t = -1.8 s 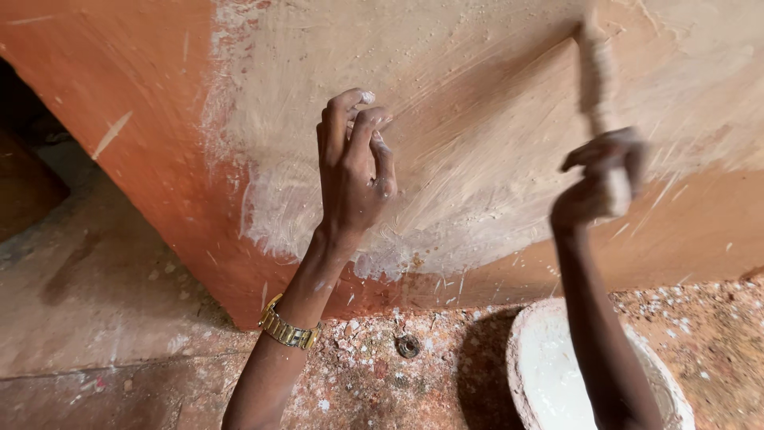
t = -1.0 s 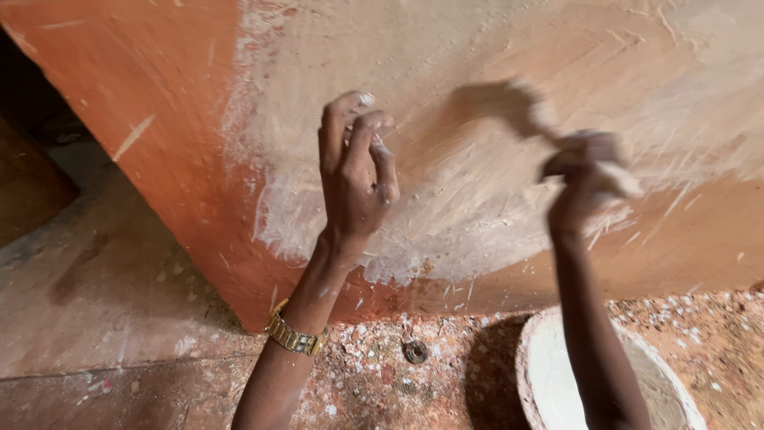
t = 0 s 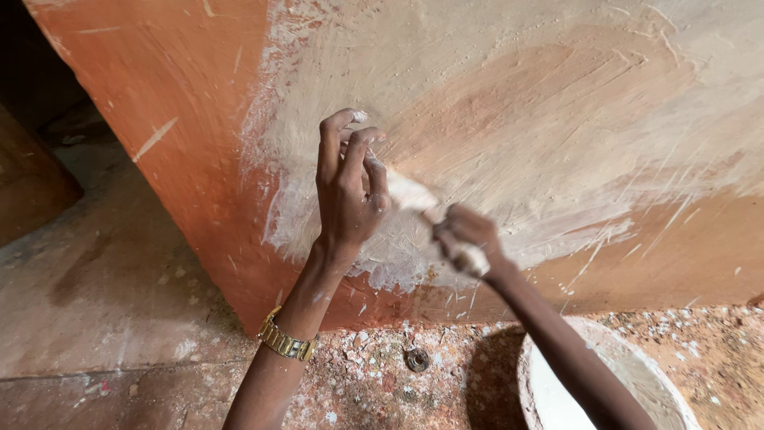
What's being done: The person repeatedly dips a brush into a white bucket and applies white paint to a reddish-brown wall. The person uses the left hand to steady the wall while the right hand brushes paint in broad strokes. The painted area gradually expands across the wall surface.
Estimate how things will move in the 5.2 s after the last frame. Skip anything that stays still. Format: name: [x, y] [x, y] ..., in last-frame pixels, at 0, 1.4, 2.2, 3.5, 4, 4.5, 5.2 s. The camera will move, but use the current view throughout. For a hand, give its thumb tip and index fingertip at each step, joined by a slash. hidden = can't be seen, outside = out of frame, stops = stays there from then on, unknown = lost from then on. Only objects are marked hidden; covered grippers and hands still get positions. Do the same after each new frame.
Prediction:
paint-covered paintbrush: [426, 213] [520, 170] [420, 232] [413, 230] [632, 180] [400, 289] [546, 214]
left hand: [365, 160]/[378, 132] [381, 165]/[396, 135] [395, 153]/[410, 126] [379, 149]/[394, 125] [403, 149]/[414, 143] [417, 170]/[427, 157] [401, 161]/[412, 147]
right hand: [436, 240]/[437, 238] [522, 180]/[518, 190] [421, 250]/[427, 247] [413, 253]/[416, 244] [625, 208]/[613, 206] [414, 317]/[406, 310] [537, 252]/[528, 239]

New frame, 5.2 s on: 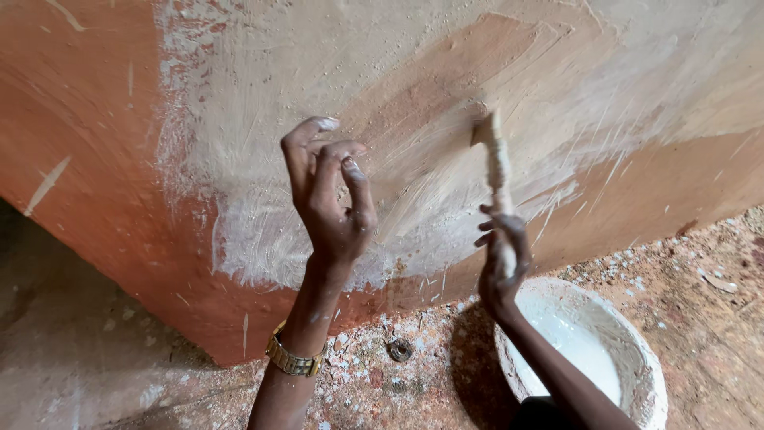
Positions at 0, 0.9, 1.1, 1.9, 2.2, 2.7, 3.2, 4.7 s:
paint-covered paintbrush: [500, 191] [597, 176] [653, 266] [589, 397] [603, 297] [519, 101] [525, 128] [428, 167]
left hand: [348, 164]/[356, 148] [414, 194]/[440, 180] [493, 294]/[511, 280] [520, 360]/[519, 346] [491, 124]/[489, 131] [313, 70]/[312, 49] [321, 135]/[274, 104] [399, 134]/[393, 89]
right hand: [497, 230]/[487, 218] [613, 209]/[599, 195] [681, 279]/[660, 277] [610, 399]/[605, 396] [617, 301]/[606, 290] [568, 90]/[540, 99] [541, 156]/[534, 156] [432, 215]/[436, 218]

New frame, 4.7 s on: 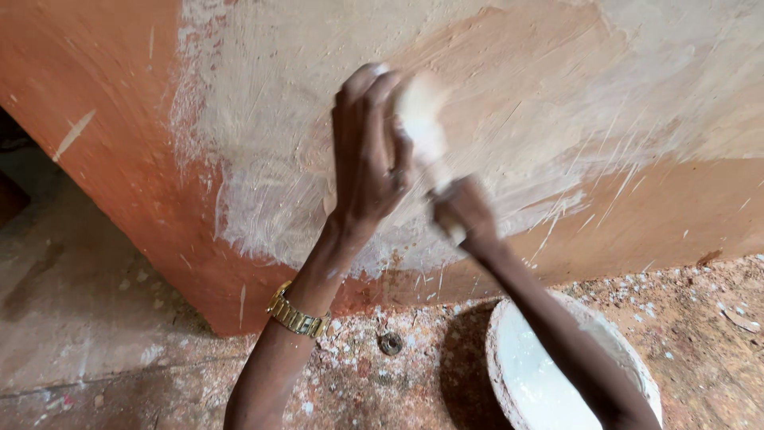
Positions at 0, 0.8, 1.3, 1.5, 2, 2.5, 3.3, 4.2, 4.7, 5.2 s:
paint-covered paintbrush: [432, 161] [580, 90] [407, 195] [540, 127] [477, 149] [535, 113] [450, 135] [476, 101] [643, 225] outside
left hand: [397, 119]/[392, 74] [389, 116]/[381, 65] [332, 96]/[344, 63] [347, 87]/[357, 60] [358, 92]/[370, 67] [323, 107]/[335, 85] [302, 122]/[270, 75] [310, 135]/[246, 97] [487, 281]/[498, 243] [524, 391]/[563, 361]
right hand: [431, 209]/[434, 212] [555, 125]/[552, 123] [423, 222]/[415, 211] [538, 158]/[539, 157] [478, 193]/[478, 198] [530, 164]/[528, 162] [450, 172]/[451, 171] [471, 144]/[475, 148] [653, 253]/[645, 259] outside

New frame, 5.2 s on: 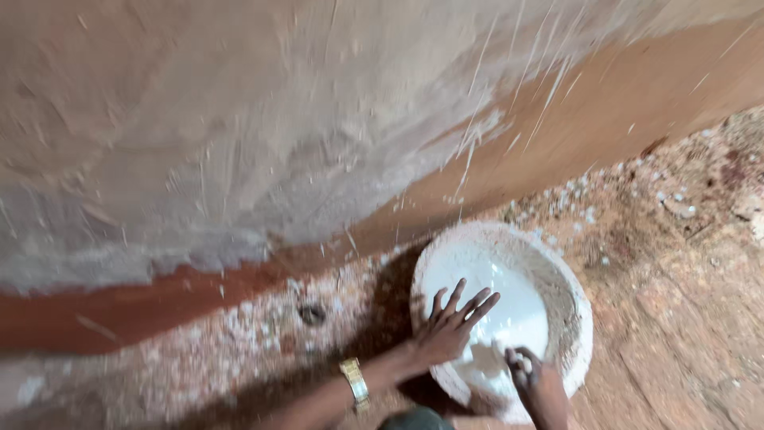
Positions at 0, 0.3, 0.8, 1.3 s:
paint-covered paintbrush: [501, 362] [519, 286] [309, 6] [466, 8]
left hand: [462, 329]/[497, 297] [404, 252]/[451, 229] outside [3, 43]/outside
right hand: [514, 353]/[516, 349] [522, 272]/[527, 282] outside/[369, 22] [519, 57]/[495, 72]

